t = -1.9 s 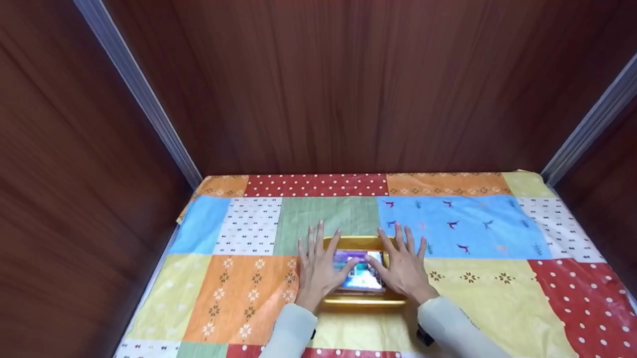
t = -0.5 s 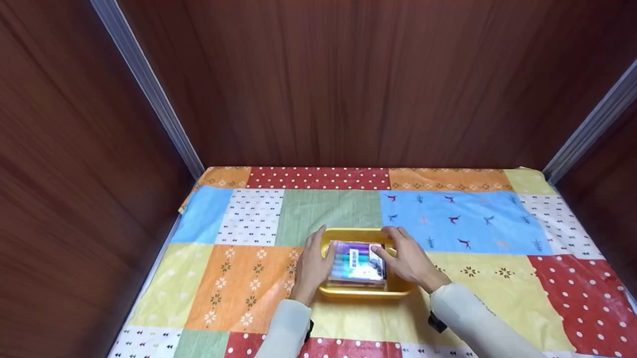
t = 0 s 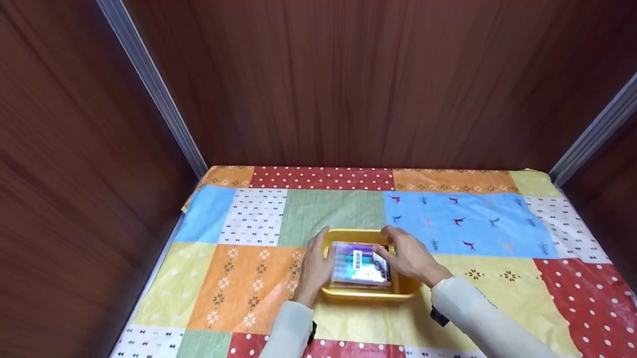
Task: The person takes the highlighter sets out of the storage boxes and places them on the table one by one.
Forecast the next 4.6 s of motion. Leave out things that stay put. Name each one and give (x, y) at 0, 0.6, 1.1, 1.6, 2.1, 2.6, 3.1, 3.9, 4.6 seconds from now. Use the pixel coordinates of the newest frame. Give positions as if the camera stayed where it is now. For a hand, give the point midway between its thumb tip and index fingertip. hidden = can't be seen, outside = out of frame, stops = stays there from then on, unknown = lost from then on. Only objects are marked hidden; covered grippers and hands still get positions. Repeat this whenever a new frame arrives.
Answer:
right hand: (381, 239) (380, 238) (381, 241) (377, 244) (377, 243) (376, 246) (384, 250) (380, 254) (389, 252)

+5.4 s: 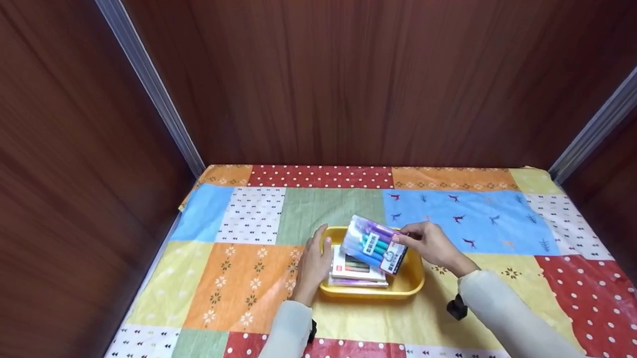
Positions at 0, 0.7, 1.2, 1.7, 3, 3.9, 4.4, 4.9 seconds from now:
clear plastic pack of purple, teal and blue highlighters: (374, 245) (383, 238) (395, 233) (401, 230) (418, 230) (437, 234) (440, 244) (441, 255)
right hand: (398, 237) (408, 231) (420, 234) (426, 234) (447, 233) (463, 242) (464, 254) (463, 262)

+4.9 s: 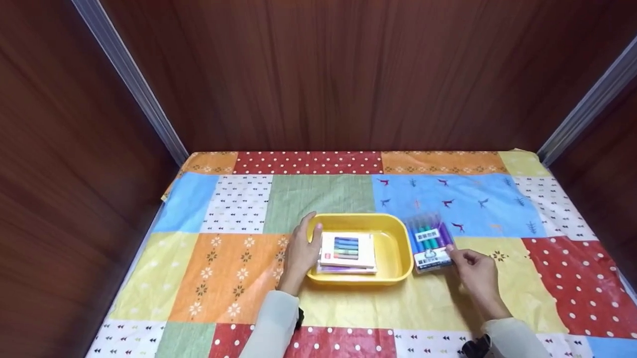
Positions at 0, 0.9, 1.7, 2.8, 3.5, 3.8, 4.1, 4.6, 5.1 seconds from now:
right hand: (452, 246) (454, 263) (457, 270) (445, 247) (420, 232) (406, 235) (399, 238) (388, 236) (381, 236)

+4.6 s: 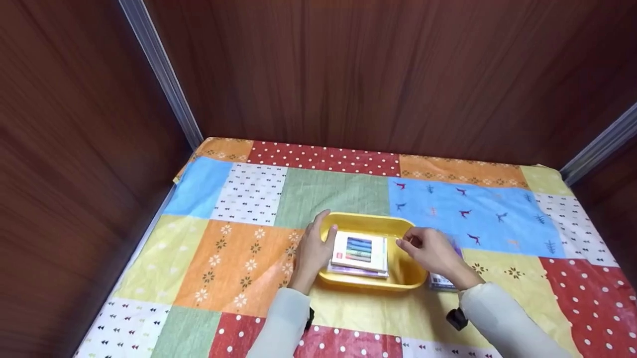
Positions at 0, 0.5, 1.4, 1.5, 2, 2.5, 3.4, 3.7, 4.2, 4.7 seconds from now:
right hand: (404, 242) (397, 241) (384, 235) (383, 234) (379, 231) (377, 235) (376, 241) (378, 241) (380, 234) (385, 242)

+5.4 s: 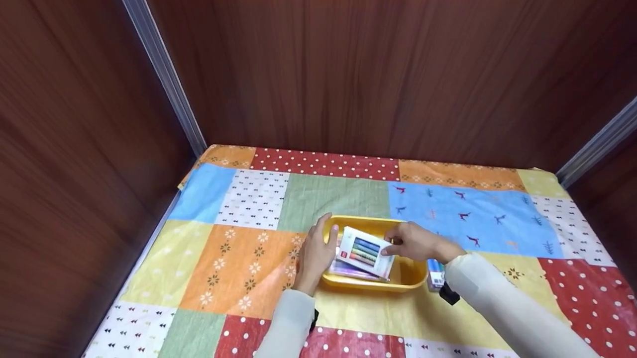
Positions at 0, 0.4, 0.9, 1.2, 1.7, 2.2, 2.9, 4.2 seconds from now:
white cardboard box of highlighters with red logo: (365, 252) (372, 247) (378, 245) (386, 240) (409, 229) (431, 222) (460, 223) (486, 244)
right hand: (389, 250) (394, 245) (400, 245) (408, 241) (432, 236) (456, 233) (482, 236) (505, 256)

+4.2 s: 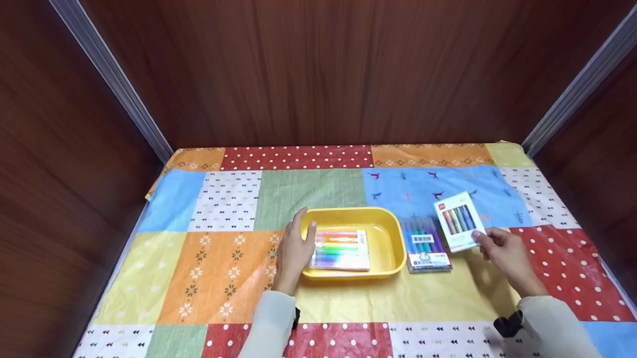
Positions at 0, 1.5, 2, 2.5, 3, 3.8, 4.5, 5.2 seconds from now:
white cardboard box of highlighters with red logo: (460, 222) (463, 237) (464, 240) (463, 243) stops
right hand: (478, 231) (483, 250) (484, 254) (486, 255) (482, 248) (462, 234) (443, 225) (428, 213)

